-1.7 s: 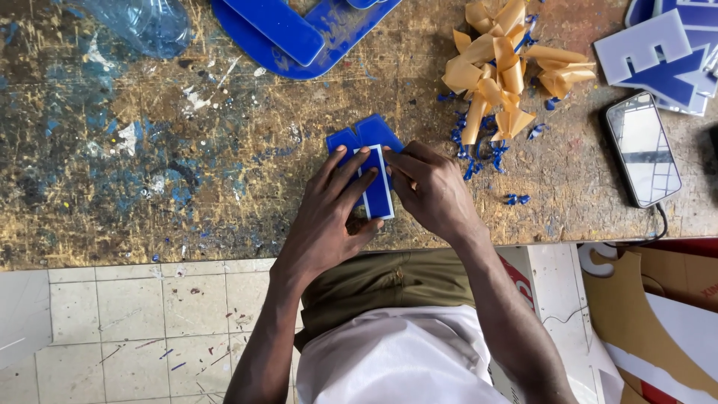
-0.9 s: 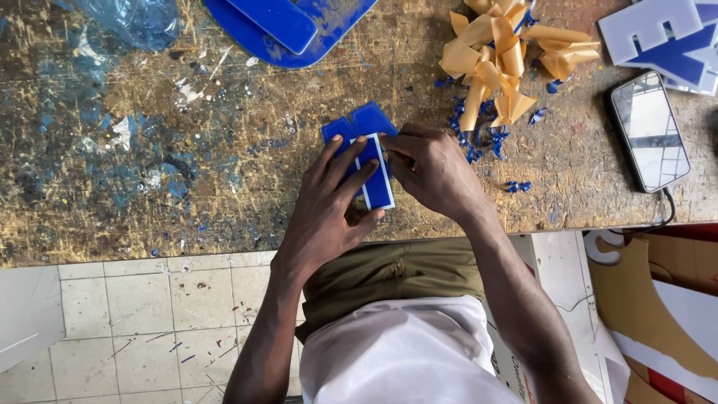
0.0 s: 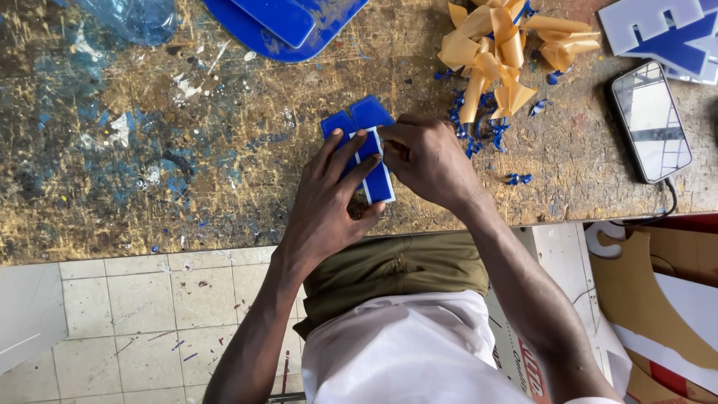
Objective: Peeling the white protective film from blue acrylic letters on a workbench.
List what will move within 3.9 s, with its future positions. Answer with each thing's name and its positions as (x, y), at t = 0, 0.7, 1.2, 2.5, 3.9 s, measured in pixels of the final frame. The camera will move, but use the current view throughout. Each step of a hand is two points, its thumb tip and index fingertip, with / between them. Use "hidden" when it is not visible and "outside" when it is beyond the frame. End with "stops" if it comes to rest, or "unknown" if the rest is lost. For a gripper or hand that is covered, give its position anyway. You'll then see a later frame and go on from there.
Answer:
blue acrylic letter M: (360, 126) (360, 126) (360, 126) (374, 142) (364, 136)
small metal blade: hidden (386, 160) (408, 173) (403, 171) hidden
right hand: (388, 145)/(376, 143) (396, 179)/(380, 167) (421, 187)/(416, 161) (417, 170)/(410, 163) (397, 154)/(384, 148)

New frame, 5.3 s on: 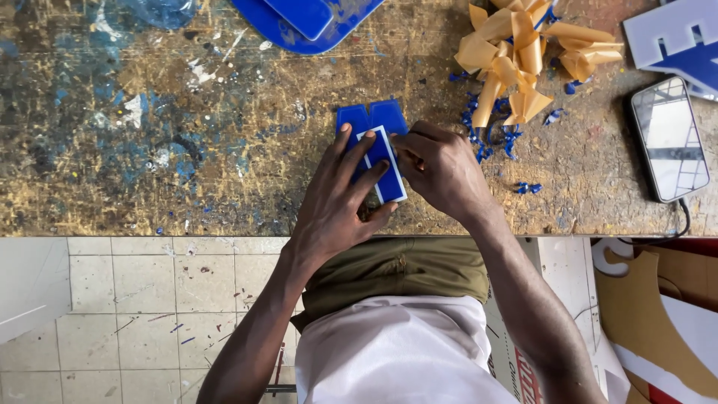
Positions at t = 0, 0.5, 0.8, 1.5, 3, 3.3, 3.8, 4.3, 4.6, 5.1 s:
blue rectangular letter I with white border: (381, 165) (383, 165) (381, 166) (381, 166) (374, 157) (374, 157) (367, 163) (353, 164) stops
small metal blade: hidden hidden hidden hidden hidden hidden (420, 198) (407, 184) (398, 175) (384, 160)
left hand: (398, 202)/(387, 164) (399, 202)/(389, 163) (399, 201)/(389, 164) (399, 199)/(389, 161) (393, 198)/(375, 164) (386, 194)/(371, 159) (375, 199)/(369, 173) (369, 202)/(357, 184) (364, 195)/(360, 167) (370, 196)/(362, 161)
right hand: (401, 151)/(388, 146) (398, 151)/(388, 149) (398, 151)/(389, 147) (399, 153)/(388, 149) (483, 176)/(471, 174) (413, 220)/(401, 217) (428, 197)/(415, 196) (422, 178)/(413, 176) (411, 192)/(405, 192) (394, 164)/(382, 159)

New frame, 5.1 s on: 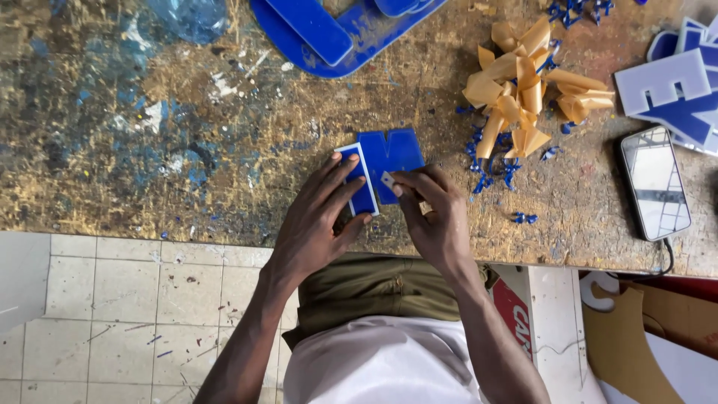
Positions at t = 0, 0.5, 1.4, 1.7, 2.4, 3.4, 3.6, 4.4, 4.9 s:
blue rectangular letter I with white border: (357, 181) (361, 187) (365, 192) stops
left hand: (372, 213)/(366, 179) (373, 225)/(369, 186) stops
right hand: (397, 184)/(387, 179) (389, 180)/(383, 169) (389, 178)/(381, 171) (387, 177)/(378, 172) (385, 177)/(374, 174) (386, 173)/(373, 169) (388, 173)/(378, 168) (378, 178)/(373, 172) (379, 175)/(369, 169)

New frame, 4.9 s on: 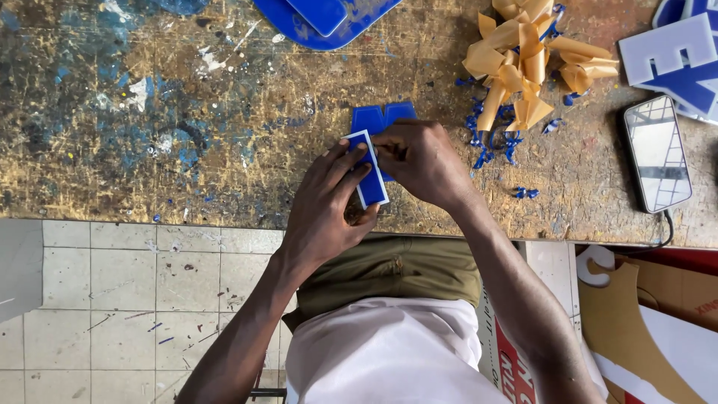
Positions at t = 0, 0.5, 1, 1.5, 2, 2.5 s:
blue acrylic letter M: (385, 136) (385, 136) (385, 136) (386, 137) (385, 121) (384, 118)
small metal blade: hidden hidden (397, 172) (402, 163) (405, 137) hidden
right hand: (379, 152)/(369, 146) (379, 163)/(372, 159) (408, 181)/(400, 155) (418, 169)/(411, 166) (413, 134)/(407, 132) (384, 135)/(379, 124)

